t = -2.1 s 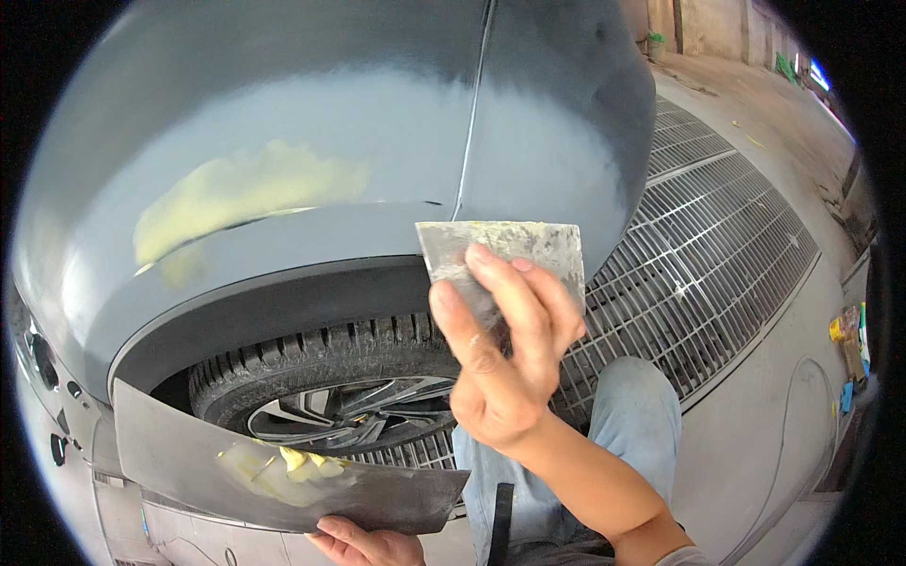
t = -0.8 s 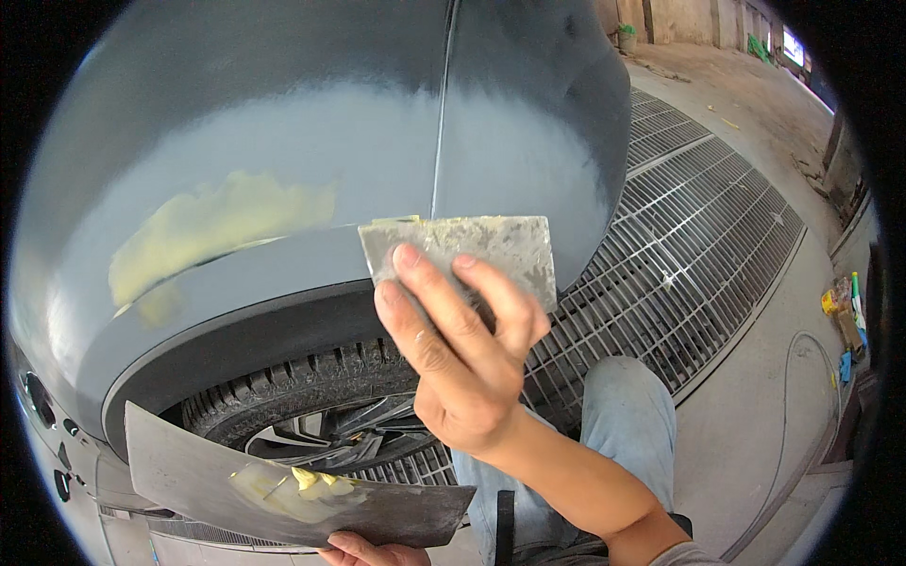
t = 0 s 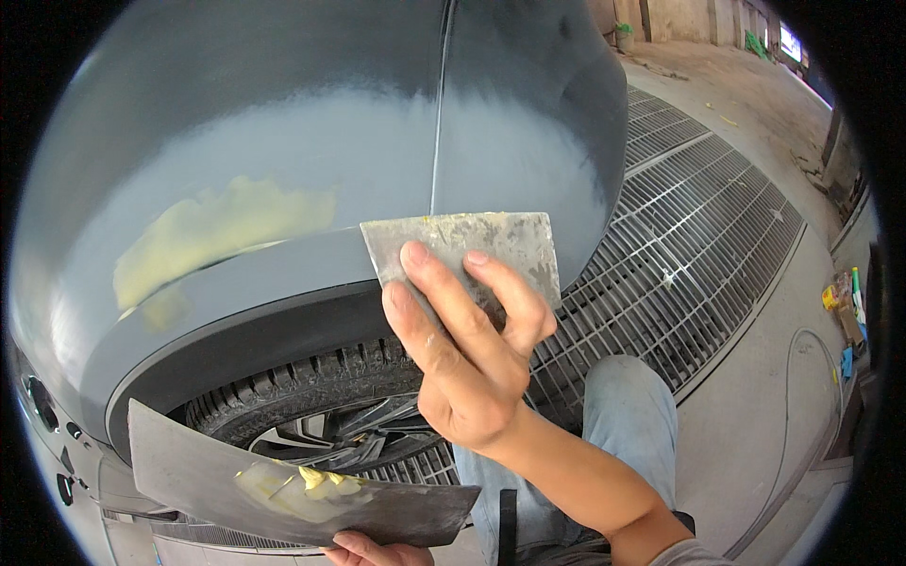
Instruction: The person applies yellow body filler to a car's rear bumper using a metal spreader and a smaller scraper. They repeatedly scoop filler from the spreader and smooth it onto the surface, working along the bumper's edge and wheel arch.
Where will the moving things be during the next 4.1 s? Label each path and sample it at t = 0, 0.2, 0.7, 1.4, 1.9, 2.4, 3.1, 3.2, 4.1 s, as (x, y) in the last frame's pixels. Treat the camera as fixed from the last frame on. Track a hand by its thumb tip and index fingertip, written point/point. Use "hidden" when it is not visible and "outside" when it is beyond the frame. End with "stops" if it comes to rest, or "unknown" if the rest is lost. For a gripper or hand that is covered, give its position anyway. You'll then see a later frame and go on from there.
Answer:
small metal scraper: (463, 263) (454, 277) (458, 262) (453, 276) (457, 278) (497, 397) (492, 217) (500, 222) (489, 159)
large metal spreader with yellow filler: (290, 494) (292, 493) (295, 496) (299, 497) (297, 490) (279, 460) (293, 488) (296, 486) (309, 490)
left hand: (329, 539)/(315, 514) (332, 539)/(320, 514) (332, 541)/(321, 513) (338, 543)/(326, 514) (341, 540)/(325, 509) (328, 514)/(315, 476) (330, 536)/(326, 506) (331, 534)/(326, 506) (354, 537)/(344, 509)
right hand: (420, 328)/(392, 295) (411, 335)/(378, 306) (413, 333)/(376, 293) (416, 338)/(379, 307) (420, 337)/(382, 308) (539, 426)/(495, 409) (444, 314)/(420, 290) (454, 316)/(430, 292) (496, 278)/(461, 260)

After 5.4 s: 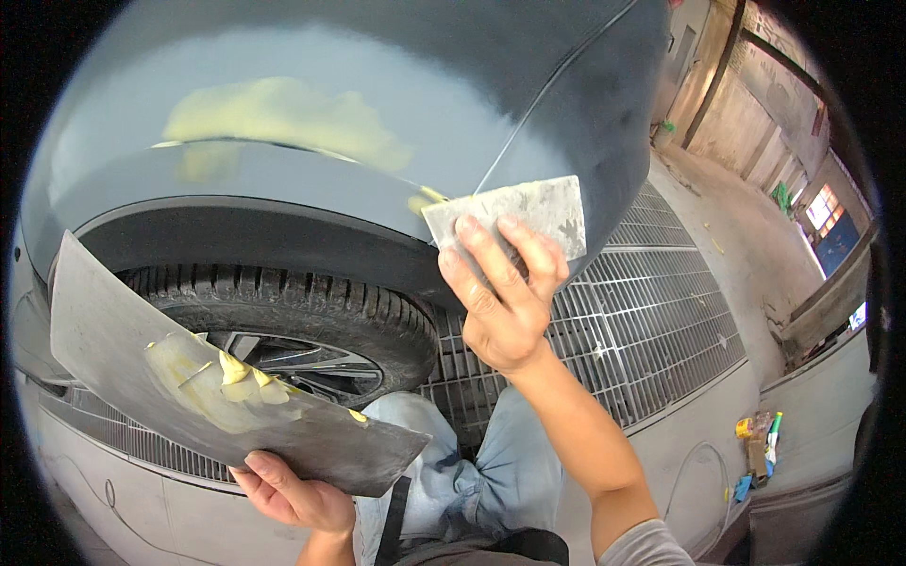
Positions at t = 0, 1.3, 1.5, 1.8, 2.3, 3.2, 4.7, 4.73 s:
small metal scraper: (507, 226) (502, 218) (493, 208) (502, 217) (509, 204) (501, 225) (487, 240) (494, 234)
large metal spreader with yellow filler: (219, 388) (190, 391) (192, 398) (198, 397) (199, 399) (202, 405) stops
left hand: (240, 460)/(240, 425) (219, 461)/(216, 426) (220, 461)/(218, 429) (225, 462)/(223, 427) (226, 463)/(225, 433) (228, 467)/(225, 433) (235, 473)/(232, 436) (235, 474)/(231, 436)
right hand: (459, 281)/(436, 258) (456, 265)/(438, 214) (438, 255)/(418, 207) (449, 264)/(432, 214) (458, 253)/(442, 198) (451, 268)/(439, 213) (432, 279)/(414, 223) (440, 271)/(423, 215)

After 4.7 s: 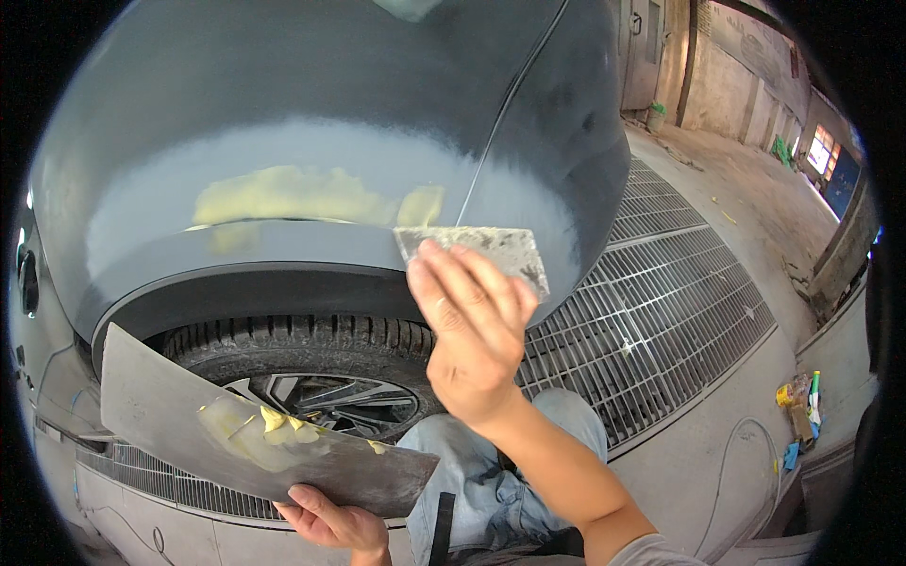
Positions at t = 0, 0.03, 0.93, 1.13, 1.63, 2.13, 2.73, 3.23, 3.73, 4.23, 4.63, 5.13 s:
small metal scraper: (473, 263) (478, 257) (463, 260) (483, 258) (460, 265) (464, 255) (490, 266) (483, 400) (474, 427) (522, 372) (498, 329) (477, 314)
large metal spreader with yellow filler: (256, 437) (256, 437) (259, 437) (262, 437) (268, 435) (265, 439) (270, 435) (303, 393) (319, 398) (290, 465) (289, 468) (280, 460)
left hand: (285, 492)/(280, 462) (285, 493)/(280, 462) (289, 492)/(282, 462) (292, 493)/(286, 463) (297, 491)/(290, 462) (297, 495)/(290, 465) (301, 493)/(294, 461) (376, 482)/(357, 449) (373, 489)/(363, 465) (314, 506)/(310, 484) (314, 511)/(309, 488) (301, 504)/(303, 483)
right hand: (433, 303)/(408, 261) (439, 296)/(415, 253) (427, 298)/(403, 258) (446, 295)/(427, 252) (421, 303)/(399, 265) (424, 292)/(401, 251) (470, 306)/(444, 267) (463, 468)/(442, 446) (465, 476)/(443, 457) (552, 368)/(547, 342) (463, 358)/(460, 323) (444, 332)/(437, 298)

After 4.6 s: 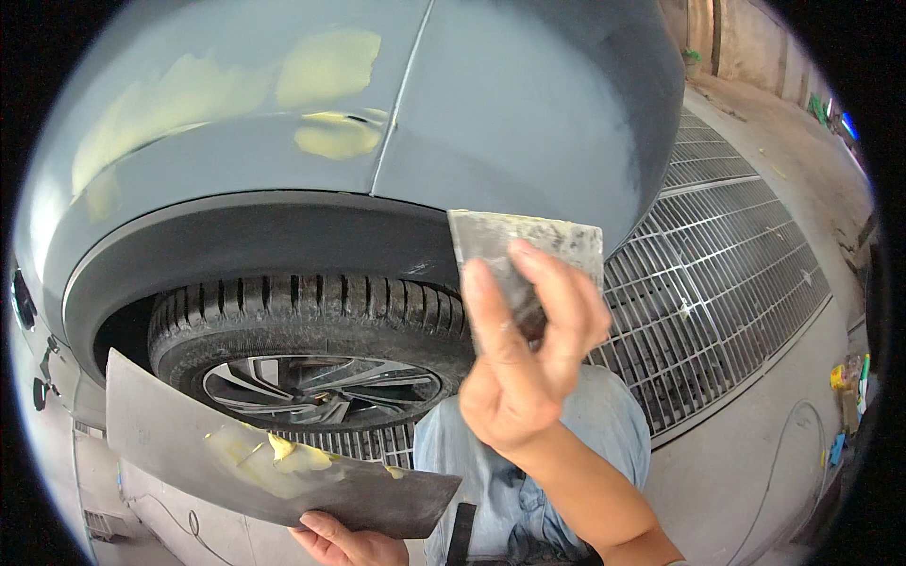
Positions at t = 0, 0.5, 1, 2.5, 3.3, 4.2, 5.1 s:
small metal scraper: (527, 277) (490, 254) (491, 264) (486, 367) (526, 301) (511, 237) (522, 242)
large metal spreader with yellow filler: (269, 466) (263, 454) (266, 447) (277, 396) (246, 414) (258, 427) (267, 427)
left hand: (295, 519)/(295, 488) (284, 507)/(292, 481) (287, 502)/(291, 476) (329, 491)/(318, 455) (290, 488)/(286, 455) (292, 495)/(292, 464) (297, 491)/(298, 462)
right hand: (474, 326)/(460, 268) (440, 285)/(422, 232) (443, 290)/(426, 235) (476, 432)/(445, 387) (493, 376)/(472, 326) (463, 283)/(439, 219) (468, 291)/(454, 227)

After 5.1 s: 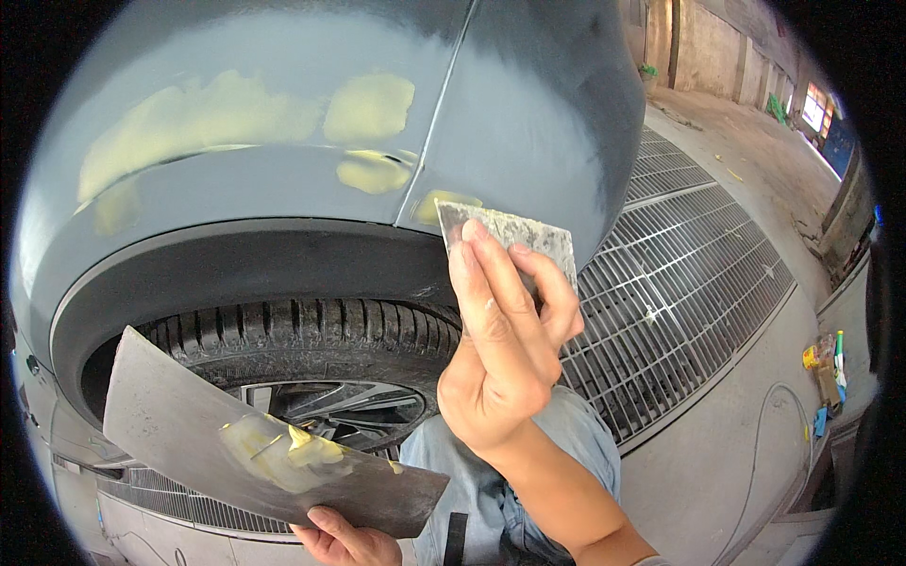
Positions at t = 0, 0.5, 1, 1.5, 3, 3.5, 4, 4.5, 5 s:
small metal scraper: (508, 262) (502, 266) (487, 274) (484, 259) (505, 253) (478, 279) (488, 253) (466, 438) (548, 267)
large metal spreader with yellow filler: (265, 451) (264, 454) (264, 453) (264, 452) (264, 455) (266, 453) (263, 454) (263, 422) (245, 438)
left hand: (301, 513)/(297, 485) (302, 512)/(303, 489) (299, 512)/(296, 487) (300, 510)/(296, 487) (299, 515)/(294, 487) (300, 512)/(294, 485) (299, 513)/(295, 487) (310, 500)/(301, 466) (283, 502)/(274, 466)
right hand: (462, 307)/(451, 251) (452, 308)/(437, 252) (439, 313)/(423, 252) (438, 299)/(427, 238) (464, 297)/(453, 239) (439, 314)/(421, 265) (451, 292)/(434, 240) (501, 473)/(479, 450) (524, 310)/(513, 258)

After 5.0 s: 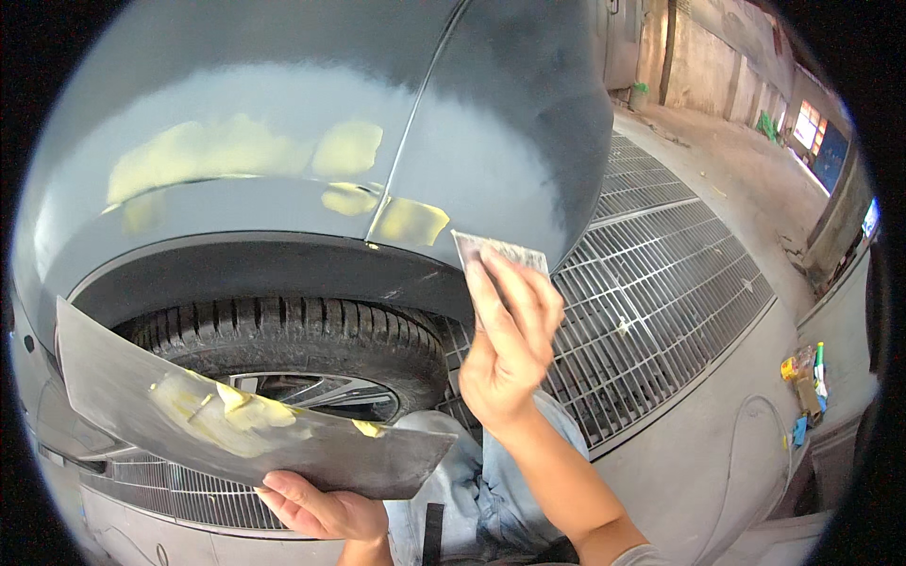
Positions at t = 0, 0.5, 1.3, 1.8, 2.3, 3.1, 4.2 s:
small metal scraper: (503, 276) (476, 274) (482, 246) (481, 240) (480, 240) (476, 235) (465, 425)
large metal spreader with yellow filler: (234, 422) (240, 447) (246, 446) (251, 444) (252, 444) (251, 448) (265, 417)
left hand: (265, 480)/(258, 450) (265, 495)/(253, 472) (269, 498)/(265, 468) (271, 496)/(268, 468) (271, 494)/(265, 468) (271, 496)/(270, 470) (304, 491)/(299, 463)
right hand: (481, 313)/(470, 267) (443, 299)/(428, 260) (447, 279)/(422, 229) (449, 282)/(431, 233) (446, 277)/(431, 235) (447, 276)/(431, 231) (445, 486)/(420, 464)

